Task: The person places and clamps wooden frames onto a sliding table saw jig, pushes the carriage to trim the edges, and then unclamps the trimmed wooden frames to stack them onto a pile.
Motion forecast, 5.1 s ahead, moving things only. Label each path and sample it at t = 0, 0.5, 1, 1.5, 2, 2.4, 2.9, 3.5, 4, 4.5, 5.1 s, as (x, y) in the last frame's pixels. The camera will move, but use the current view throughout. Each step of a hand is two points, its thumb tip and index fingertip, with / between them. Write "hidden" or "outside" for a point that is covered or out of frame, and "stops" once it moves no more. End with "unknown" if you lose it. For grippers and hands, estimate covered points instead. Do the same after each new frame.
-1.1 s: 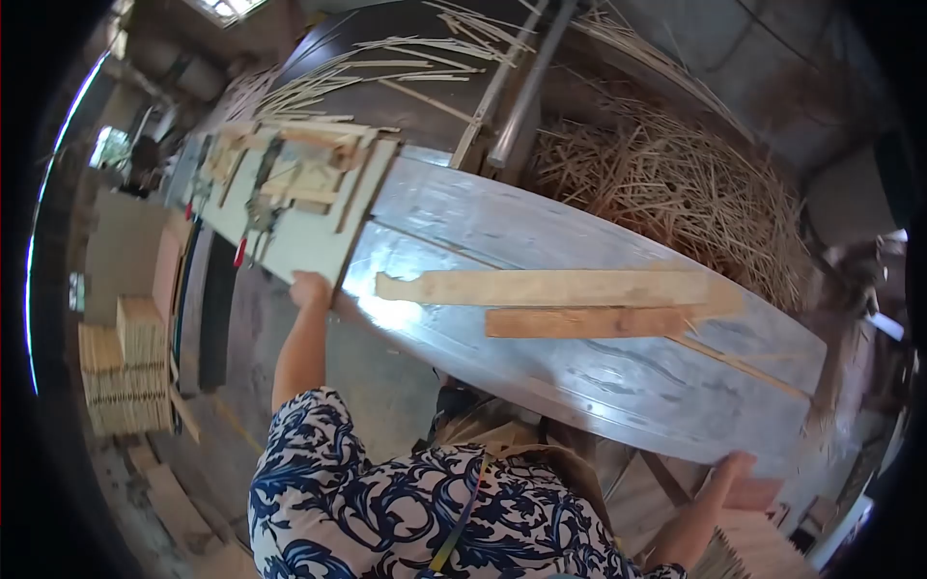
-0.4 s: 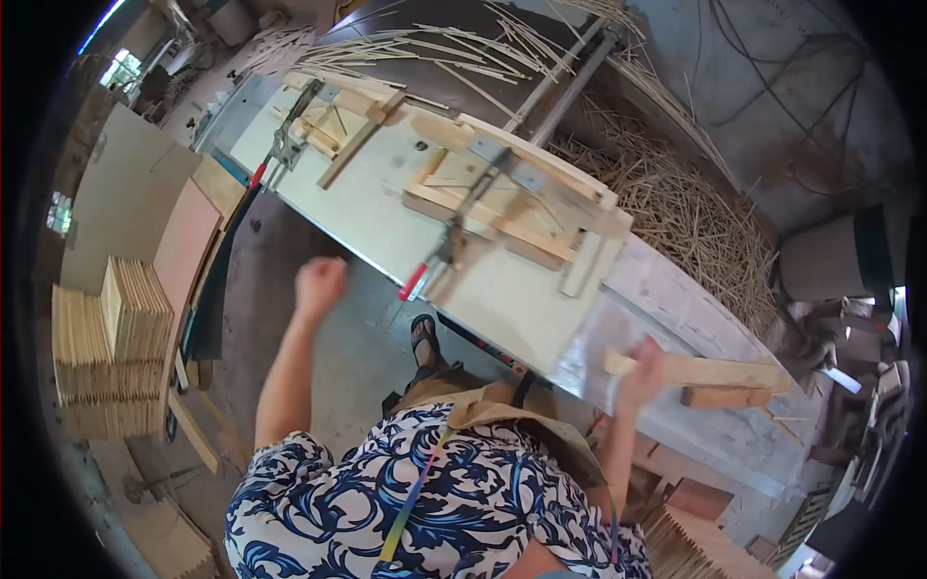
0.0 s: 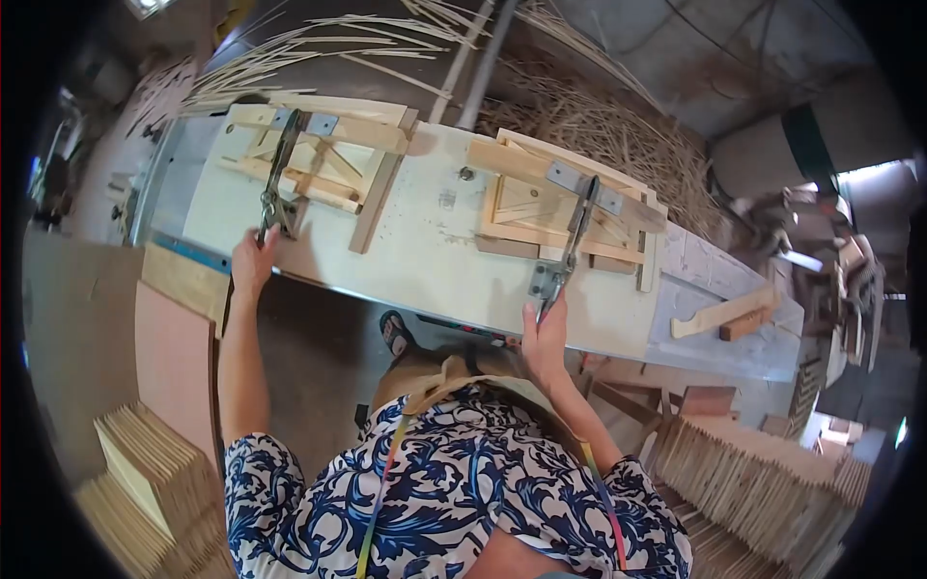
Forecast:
sliding saw carriage with plywood jig: (432, 239) (425, 220) (422, 218) (424, 237) stops
red-handled toggle clamp with wooden bar: (281, 174) (271, 156) (274, 159) (237, 181) (260, 194) stops
red-handled toggle clamp with wooden bar: (575, 234) (567, 227) (566, 234) (579, 273) (558, 269) stops
cross-braced wooden frame: (322, 152) (322, 152) (322, 152) (322, 152) (322, 152) (297, 154) (108, 109) (136, 486) (134, 502) (120, 471) (120, 471)
left hand: (276, 226)/(265, 239) (267, 218)/(263, 235) (263, 225)/(259, 241) (198, 191)/(229, 198) (211, 246)/(230, 243) (177, 318)/(188, 318) (217, 425)/(226, 418) (160, 531)/(164, 520) (164, 527)/(173, 524) (124, 320)/(132, 316) (538, 169)/(541, 151)
right hand: (543, 303)/(563, 283) (532, 294)/(540, 295) (538, 311)/(549, 309) (583, 308)/(600, 301) (334, 74)/(344, 61) (310, 99)/(324, 95) unknown

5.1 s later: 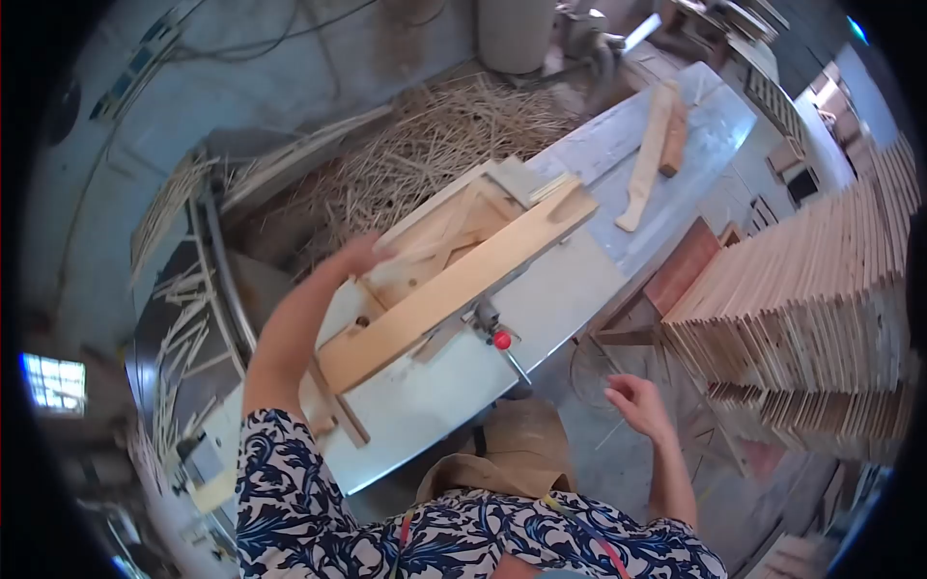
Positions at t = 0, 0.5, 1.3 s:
cross-braced wooden frame: (442, 246) (199, 254) (262, 392)
left hand: (393, 250)/(382, 234) (191, 285)/(183, 289) (277, 500)/(266, 503)
right hand: (615, 392)/(616, 381) (334, 238)/(343, 201) (251, 359)/(244, 352)

